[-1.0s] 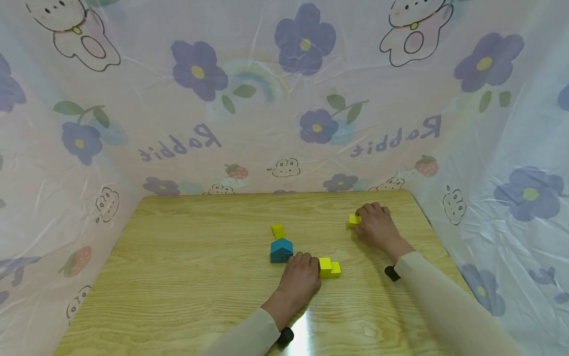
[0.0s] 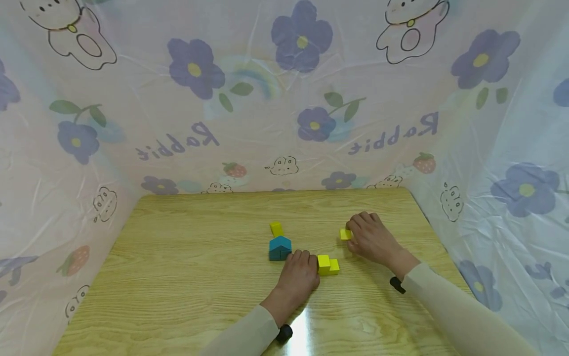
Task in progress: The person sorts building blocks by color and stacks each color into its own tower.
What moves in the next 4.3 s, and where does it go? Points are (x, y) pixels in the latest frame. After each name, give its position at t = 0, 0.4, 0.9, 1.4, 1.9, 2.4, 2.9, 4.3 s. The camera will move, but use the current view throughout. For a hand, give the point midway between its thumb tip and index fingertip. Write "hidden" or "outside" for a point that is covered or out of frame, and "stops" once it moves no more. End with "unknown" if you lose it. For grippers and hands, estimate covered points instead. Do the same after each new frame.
yellow cube block: (346, 236) (342, 253) (336, 262) stops
yellow triangular block: (276, 228) (276, 228) (276, 228) (276, 228) (276, 228) (276, 228) (276, 224) (325, 237)
right hand: (352, 237) (349, 253) (342, 263) (342, 263) (319, 223) (283, 218) (282, 225) (335, 238)

